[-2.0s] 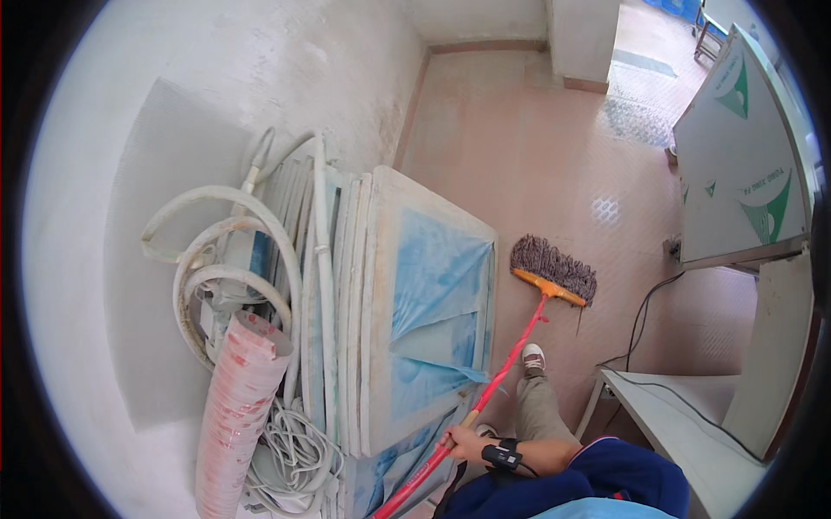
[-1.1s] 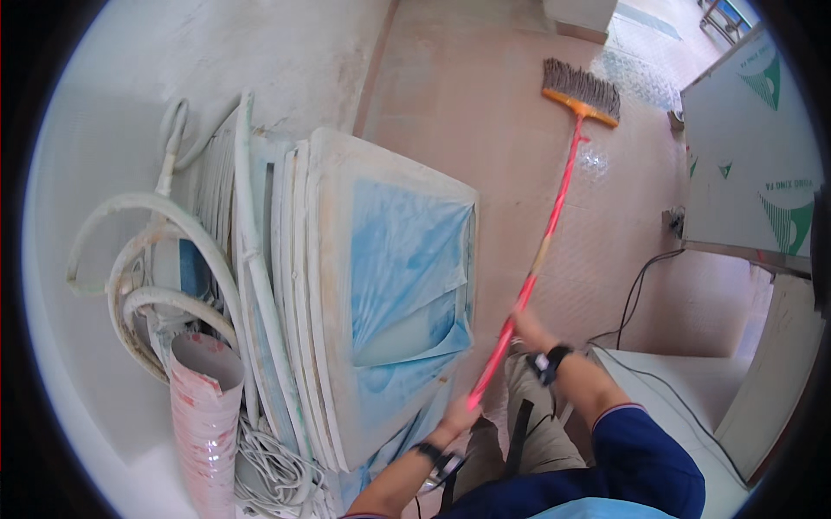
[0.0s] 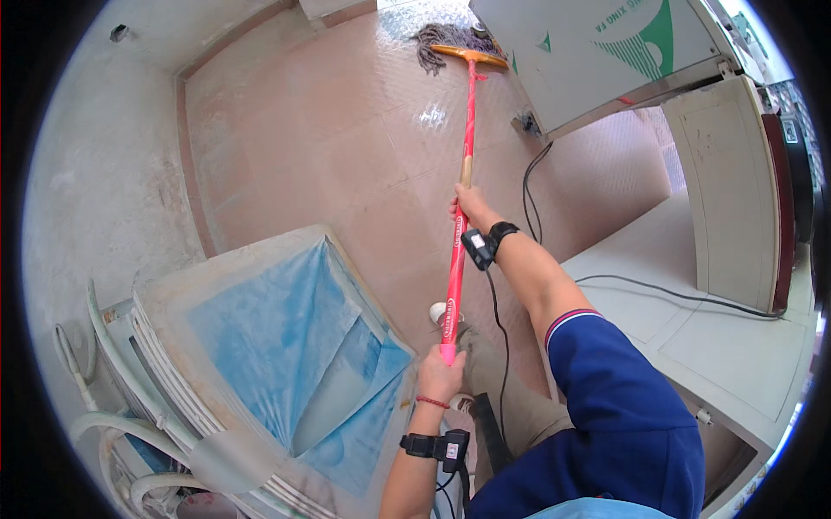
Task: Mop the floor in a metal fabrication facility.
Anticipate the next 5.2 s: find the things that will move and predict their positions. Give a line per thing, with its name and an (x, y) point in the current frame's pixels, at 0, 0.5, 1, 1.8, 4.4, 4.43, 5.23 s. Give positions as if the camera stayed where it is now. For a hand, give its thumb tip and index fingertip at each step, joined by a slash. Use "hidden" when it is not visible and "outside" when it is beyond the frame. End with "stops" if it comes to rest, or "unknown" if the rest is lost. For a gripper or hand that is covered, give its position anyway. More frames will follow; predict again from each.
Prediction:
string mop with red handle and orange head: (469, 149) (432, 374) (417, 376) (585, 247) (516, 498) (516, 499) (498, 491)
left hand: (463, 355)/(446, 356) outside unknown
right hand: (456, 185)/(455, 198) (416, 453)/(419, 458) (392, 412)/(391, 416) (553, 254)/(549, 258) (498, 494)/(498, 492) (500, 491)/(500, 489) outside

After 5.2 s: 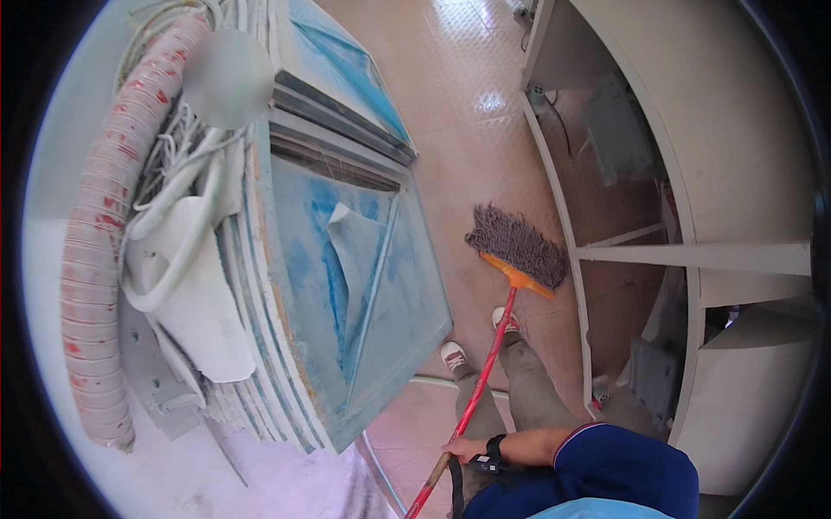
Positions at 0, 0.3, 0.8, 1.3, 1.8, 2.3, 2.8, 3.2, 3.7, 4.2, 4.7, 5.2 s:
string mop with red handle and orange head: (479, 388) (482, 378) (531, 255) (520, 311) (500, 364) (544, 308) (561, 301) (522, 365) (520, 396) (570, 357) (572, 354) (503, 402)
left hand: outside outside (466, 373)/(459, 378) (423, 457)/(415, 462) (368, 461)/(363, 466) (441, 375)/(434, 376) (466, 385)/(462, 382) (373, 473)/(365, 471) (335, 465)/(323, 459) (481, 381)/(479, 381) (451, 386)/(449, 384) (322, 460)/(314, 457)
right hand: (441, 447)/(444, 451) (451, 415)/(454, 418) (492, 320)/(503, 322) (495, 314)/(500, 319) (494, 356)/(491, 361) (534, 337)/(531, 341) (522, 341)/(519, 343) (507, 362)/(508, 365) (512, 388)/(512, 392) (530, 395)/(527, 400) (535, 391)/(533, 394) (494, 400)/(491, 403)

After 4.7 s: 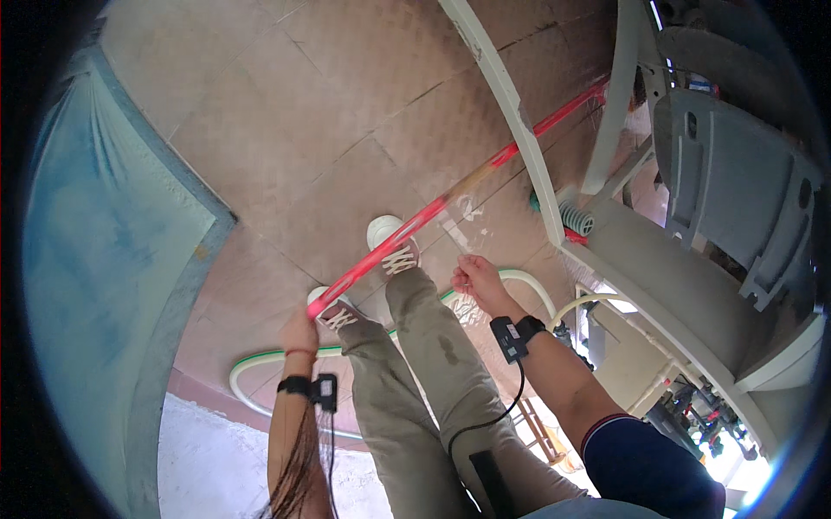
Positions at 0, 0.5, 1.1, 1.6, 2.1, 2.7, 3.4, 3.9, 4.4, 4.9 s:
string mop with red handle and orange head: (499, 160) (413, 297) (375, 407) outside (532, 470) (614, 391) (643, 291) (643, 288) (580, 347) (617, 371)
left hand: (310, 316)/(306, 313) (259, 507)/(252, 506) unknown
right hand: (461, 257)/(459, 263) (389, 317)/(387, 325) (351, 414)/(348, 421) (460, 378)/(447, 392) (527, 388)/(519, 394) (522, 484)/(515, 483) (626, 308)/(618, 309) (604, 327)/(589, 332) (473, 472)/(466, 481) (576, 346)/(572, 349)

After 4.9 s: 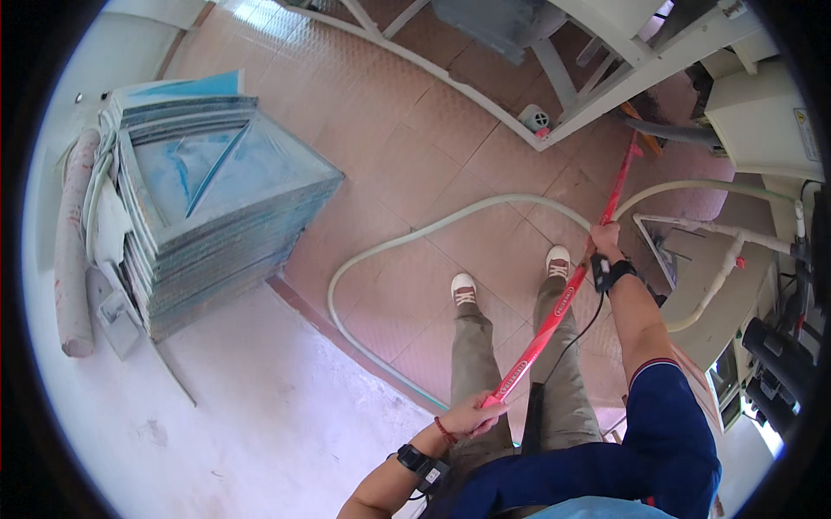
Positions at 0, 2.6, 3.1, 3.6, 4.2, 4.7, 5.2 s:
string mop with red handle and orange head: (609, 214) (261, 412) (291, 393) (367, 492) outside (347, 505) (217, 503)
left hand: (501, 406)/(498, 412) outside outside outside unknown
right hand: (591, 229)/(589, 234) (309, 394)/(311, 394) (350, 385)/(350, 382) (424, 483)/(423, 482) outside outside (268, 457)/(277, 464)

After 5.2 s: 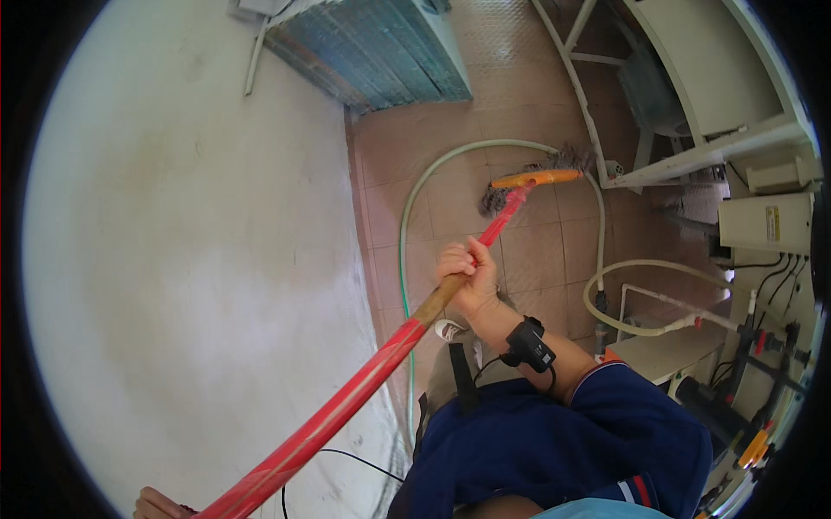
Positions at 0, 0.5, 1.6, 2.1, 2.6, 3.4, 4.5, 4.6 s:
string mop with red handle and orange head: (486, 240) (499, 294) (410, 221) (375, 388) (413, 405) (506, 347) (545, 438) (539, 437)
left hand: outside (216, 405)/(216, 401) (237, 415)/(242, 405) outside outside (347, 493)/(346, 481) (469, 439)/(479, 438) (444, 452)/(456, 451)
right hand: (471, 244)/(472, 259) (470, 295)/(472, 300) (400, 235)/(401, 236) (370, 390)/(371, 391) (404, 395)/(407, 397) (487, 331)/(484, 336) (530, 408)/(530, 410) (520, 407)/(520, 409)

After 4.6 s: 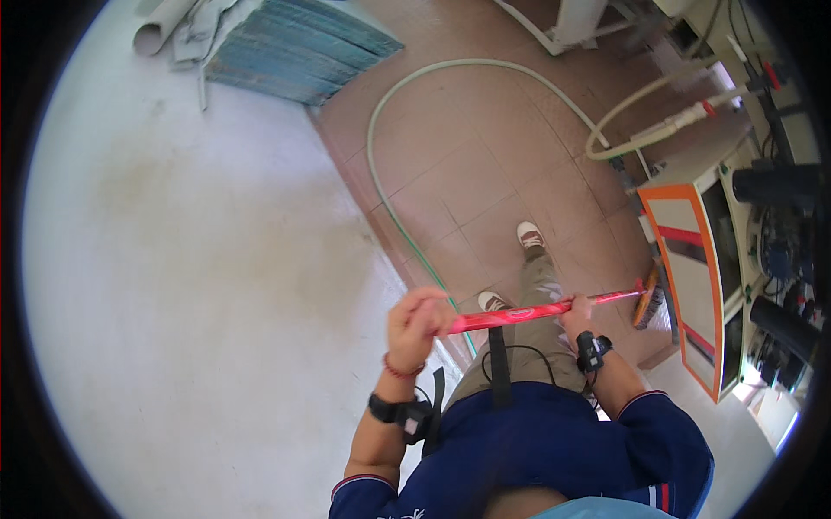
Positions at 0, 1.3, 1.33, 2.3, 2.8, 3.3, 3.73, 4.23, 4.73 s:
string mop with red handle and orange head: (595, 300) (463, 436) (462, 439) (529, 334) (562, 273) (625, 307) (666, 348) (680, 382) (654, 375)
left hand: (428, 304)/(444, 298) outside outside outside outside/(242, 518) (382, 503)/(363, 493) (618, 346)/(629, 330) (749, 376)/(745, 365) unknown
right hand: (575, 296)/(576, 298) (455, 448)/(458, 449) (453, 450)/(457, 451) (447, 340)/(445, 350) (477, 231)/(480, 233) (577, 274)/(575, 280) (639, 316)/(637, 319) (653, 338)/(652, 336) (616, 313)/(611, 312)

